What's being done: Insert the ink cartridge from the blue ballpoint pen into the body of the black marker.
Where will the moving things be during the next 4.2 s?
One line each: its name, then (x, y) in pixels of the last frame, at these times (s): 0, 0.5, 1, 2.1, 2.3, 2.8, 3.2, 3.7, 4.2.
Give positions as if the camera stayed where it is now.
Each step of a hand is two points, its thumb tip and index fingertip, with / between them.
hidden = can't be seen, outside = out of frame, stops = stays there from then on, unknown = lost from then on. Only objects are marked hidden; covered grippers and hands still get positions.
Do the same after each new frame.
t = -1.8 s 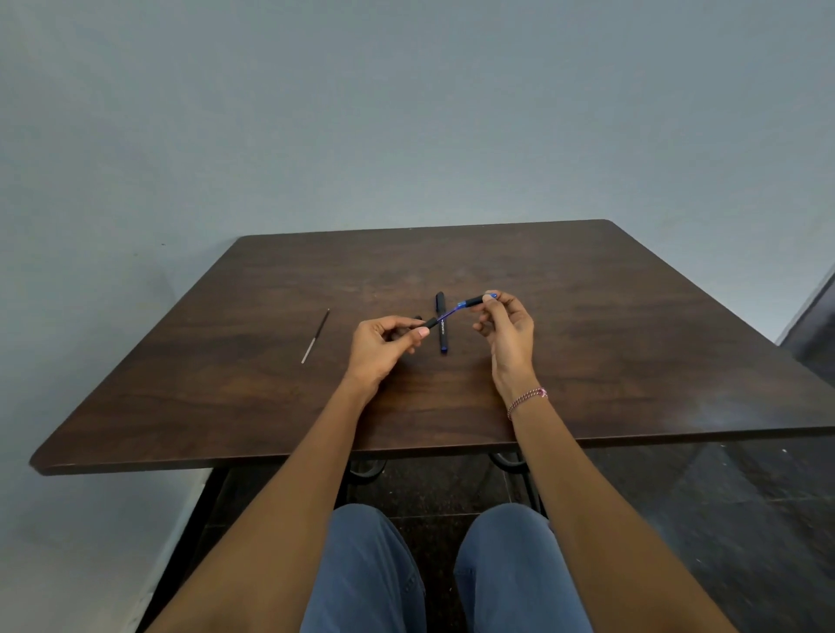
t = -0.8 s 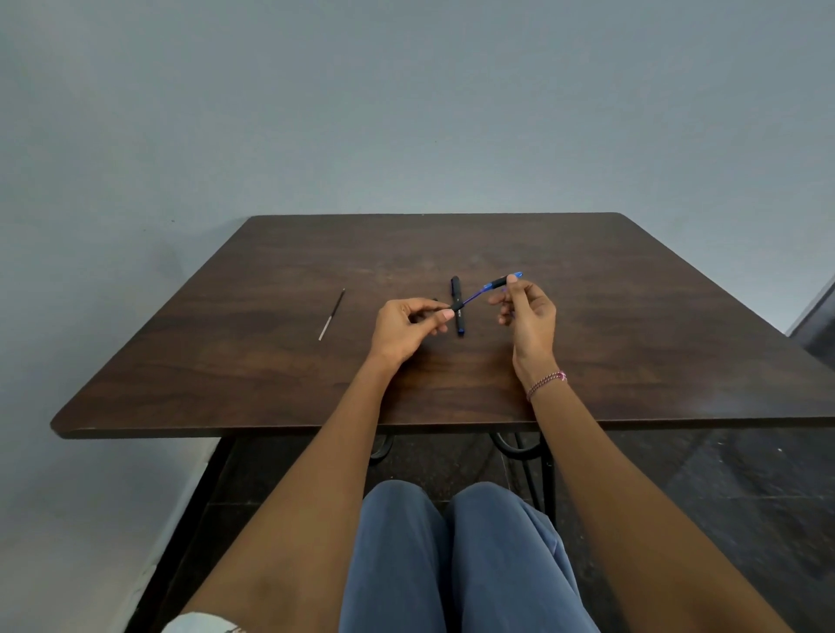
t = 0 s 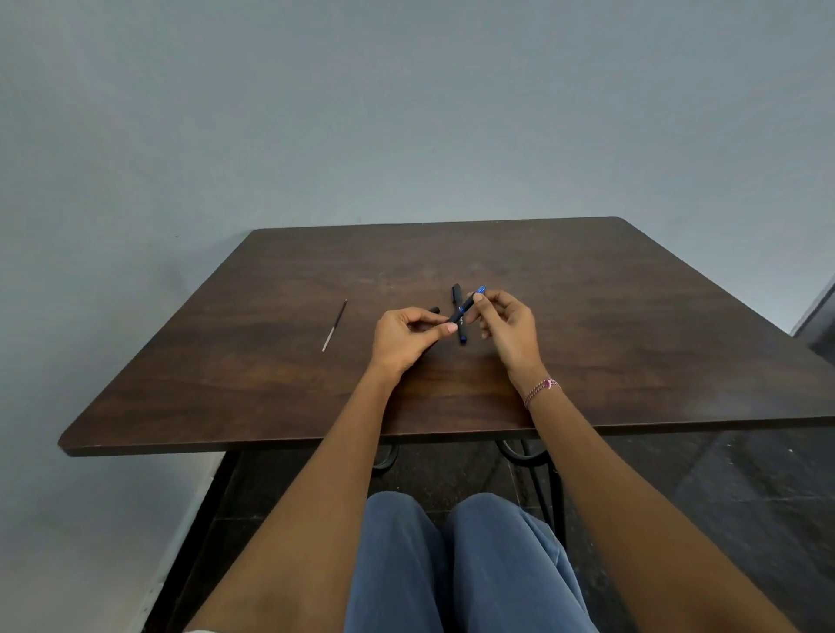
right hand: (479, 296)/(469, 296) (477, 281)/(455, 278) (461, 291)/(451, 276) (453, 293)/(454, 275) (461, 289)/(454, 275) (456, 293)/(464, 278) (459, 291)/(454, 275) (453, 291)/(459, 279) (457, 291)/(455, 272)

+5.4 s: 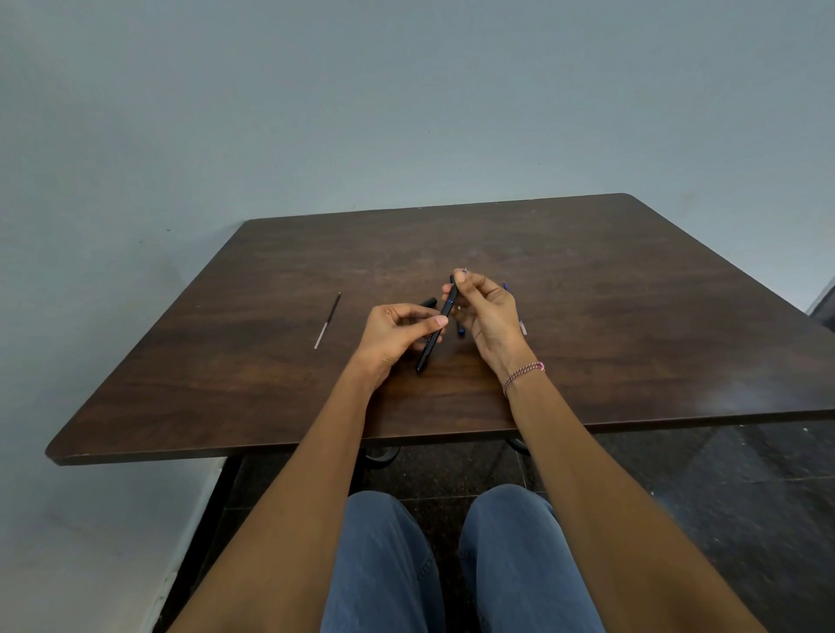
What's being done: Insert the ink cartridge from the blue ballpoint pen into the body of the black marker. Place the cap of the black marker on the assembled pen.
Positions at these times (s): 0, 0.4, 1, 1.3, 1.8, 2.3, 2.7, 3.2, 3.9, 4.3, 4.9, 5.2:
black pen with blue tip: (440, 322) (440, 320) (440, 322) (439, 318) (438, 321) (437, 321) (408, 301) (401, 297) (413, 300) (435, 321) stops
black pen cap: (428, 303) (428, 303) (428, 303) (428, 303) (428, 303) (428, 303) (428, 303) (419, 312) (459, 276) (485, 269) (474, 271) (455, 279)
left hand: (445, 319)/(442, 316) (442, 317)/(441, 314) (444, 318)/(442, 314) (441, 314)/(441, 312) (443, 319)/(441, 315) (439, 317)/(438, 315) (409, 296)/(404, 296) (401, 290)/(395, 292) (416, 295)/(410, 296) (439, 320)/(435, 320) stops
right hand: (456, 276)/(451, 278) (460, 285)/(441, 267) (450, 282)/(450, 273) (466, 272)/(440, 268) (447, 287)/(446, 270) (450, 284)/(454, 272) (446, 284)/(443, 271) (428, 312)/(410, 290) (459, 280)/(467, 252) (486, 270)/(497, 256) (473, 273)/(480, 258) (454, 282)/(460, 264)

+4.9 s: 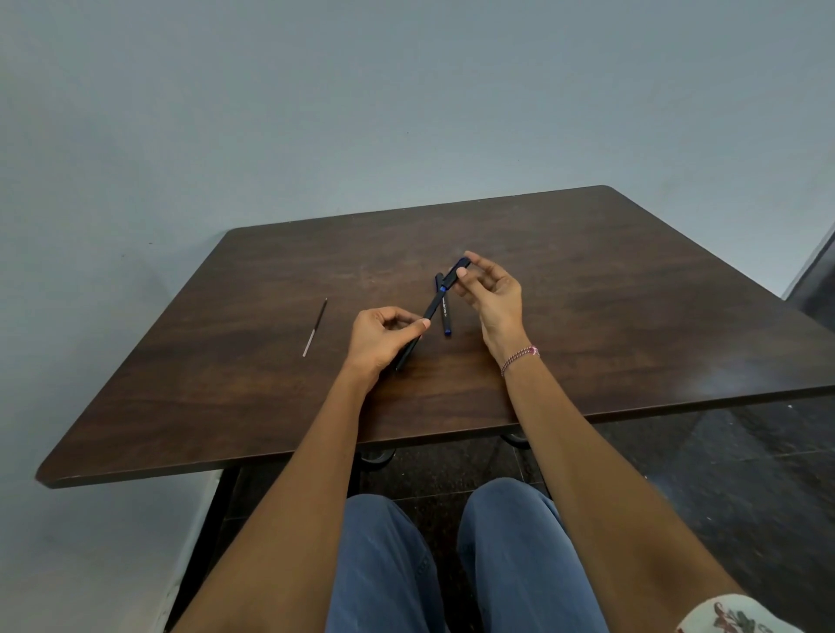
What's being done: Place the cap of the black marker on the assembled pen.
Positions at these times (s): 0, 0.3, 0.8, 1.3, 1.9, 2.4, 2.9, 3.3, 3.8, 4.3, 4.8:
black pen with blue tip: (424, 322) (423, 317) (424, 309) (450, 286) (452, 290) (455, 293) (455, 286) (450, 290) (505, 271) (574, 289) (573, 289)
black pen cap: (457, 271) (438, 281) (438, 274) (477, 257) (471, 261) (474, 265) (474, 256) (469, 257) (503, 241) (560, 266) (559, 270)
left hand: (429, 323)/(424, 324) (426, 320)/(422, 320) (424, 313)/(420, 308) (429, 320)/(424, 306) (437, 332)/(430, 328) (435, 330)/(430, 329) (436, 329)/(430, 326) (436, 332)/(426, 327) (530, 312)/(507, 313) (609, 321)/(584, 324) (609, 313)/(582, 321)
right hand: (456, 274)/(463, 258) (438, 283)/(443, 264) (427, 295)/(447, 255) (455, 271)/(486, 246) (442, 283)/(475, 246) (446, 284)/(478, 251) (462, 265)/(479, 243) (447, 275)/(477, 246) (515, 229)/(504, 237) (571, 240)/(554, 259) (566, 252)/(561, 255)

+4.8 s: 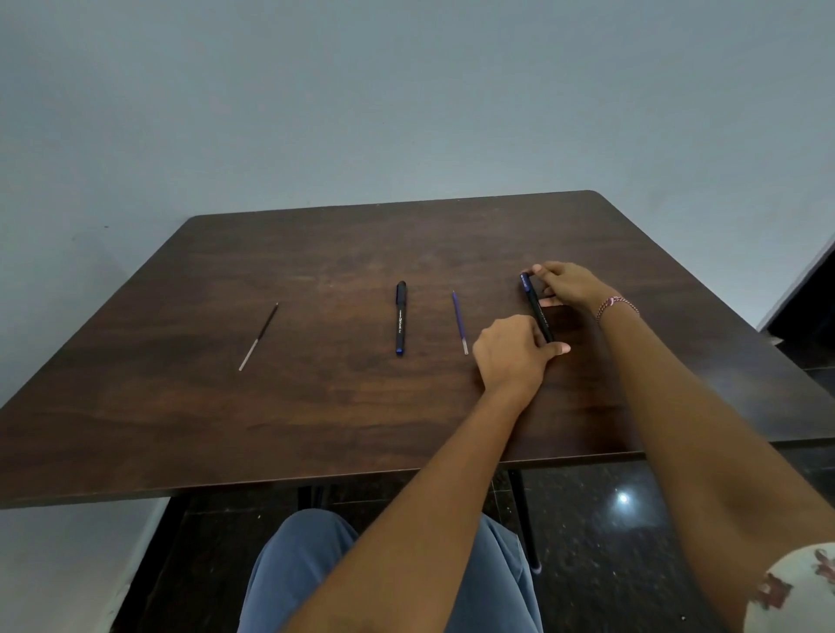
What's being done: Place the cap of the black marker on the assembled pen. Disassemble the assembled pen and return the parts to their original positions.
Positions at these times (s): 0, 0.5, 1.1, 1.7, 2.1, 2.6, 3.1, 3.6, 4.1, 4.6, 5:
black pen with blue tip: (401, 318) (401, 318) (401, 318) (401, 318) (401, 318) (397, 319) (395, 320) (392, 296) (385, 304) (354, 339) (347, 338)
black pen cap: (401, 294) (401, 294) (401, 294) (401, 294) (401, 294) (393, 296) (391, 295) (394, 264) (377, 274) (351, 293) (335, 296)
left hand: (570, 340)/(542, 346) (570, 338)/(543, 345) (566, 336)/(539, 341) (426, 342)/(395, 297) (413, 359)/(393, 307) (417, 355)/(389, 303) (419, 352)/(389, 300) (408, 347)/(385, 303) (356, 307)/(358, 302) (353, 303)/(366, 302) (339, 298)/(356, 294)
right hand: (536, 267)/(533, 268) (532, 276)/(527, 273) (550, 265)/(546, 263) (429, 259)/(424, 255) (408, 279)/(413, 267) (395, 281)/(399, 263) (395, 275)/(398, 264) (393, 290)/(425, 236) (388, 302)/(391, 291) (357, 325)/(347, 331) (350, 328)/(350, 345)

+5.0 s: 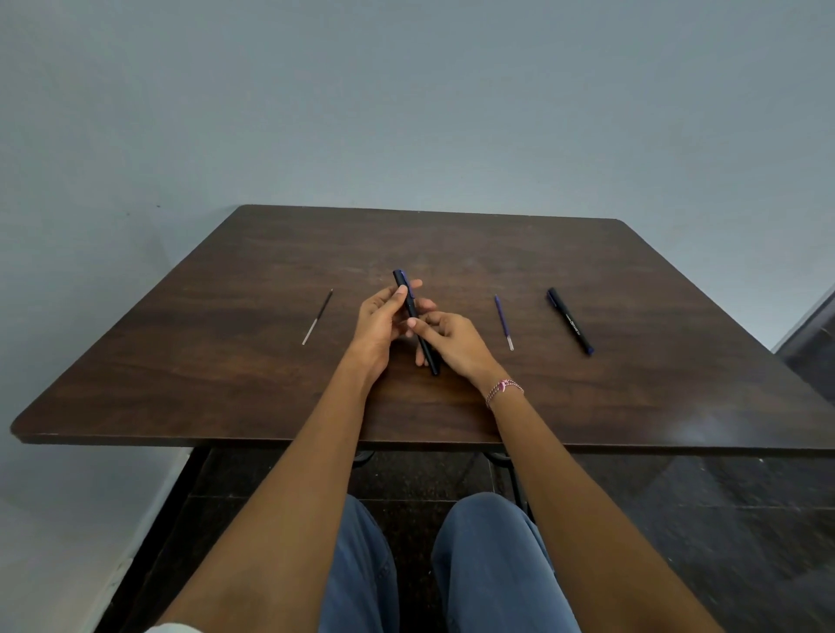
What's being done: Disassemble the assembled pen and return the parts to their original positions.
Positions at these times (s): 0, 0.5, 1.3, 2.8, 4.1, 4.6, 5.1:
black pen with blue tip: (416, 322) (412, 325) (413, 316) (443, 297) (421, 322) (418, 319) (413, 320)
black pen cap: (402, 285) (395, 288) (365, 278) (414, 311) (422, 308) stops
left hand: (401, 287)/(418, 285) (395, 289)/(408, 295) (373, 281)/(366, 275) (411, 315)/(405, 310) (402, 292)/(404, 278) (402, 290)/(392, 278) (400, 287)/(386, 284)
right hand: (410, 317)/(407, 333) (409, 319)/(412, 341) (407, 319)/(410, 339) (436, 298)/(425, 298) (411, 322)/(411, 325) (416, 320)/(411, 332) (413, 323)/(411, 334)

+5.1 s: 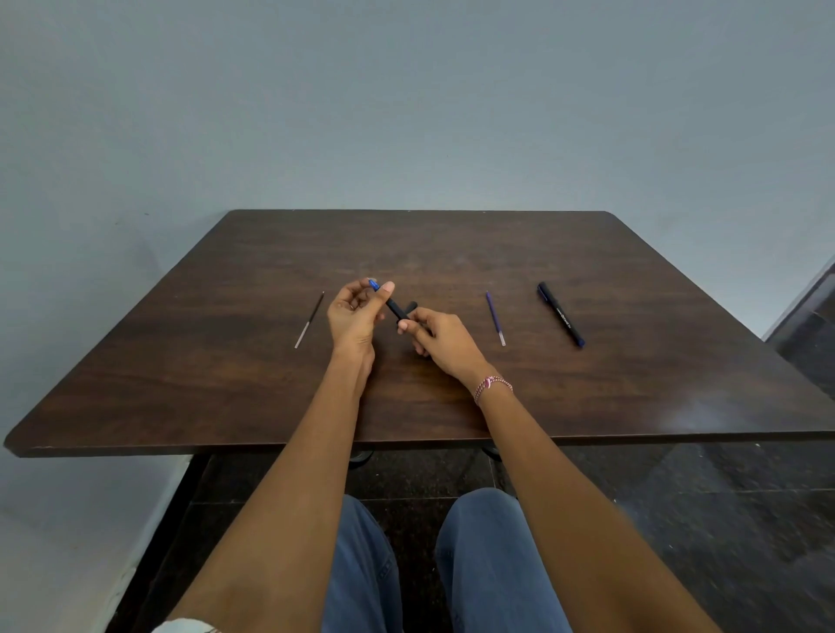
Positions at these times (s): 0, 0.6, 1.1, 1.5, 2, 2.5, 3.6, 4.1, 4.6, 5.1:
left hand: (389, 285)/(375, 283) (384, 287)/(384, 273) (374, 287)/(383, 275) (383, 284)/(378, 279) (381, 289)/(384, 269) (379, 282)/(381, 275) (386, 285)/(393, 273) (379, 280)/(381, 274) (391, 284)/(389, 272) (390, 291)/(393, 276)
right hand: (403, 320)/(402, 330) (405, 314)/(402, 326) (405, 317)/(403, 329) (403, 316)/(401, 328) (403, 312)/(402, 325) (401, 319)/(403, 326) (400, 322)/(410, 327) (395, 328)/(409, 326) (396, 324)/(406, 298) (398, 327)/(404, 290)

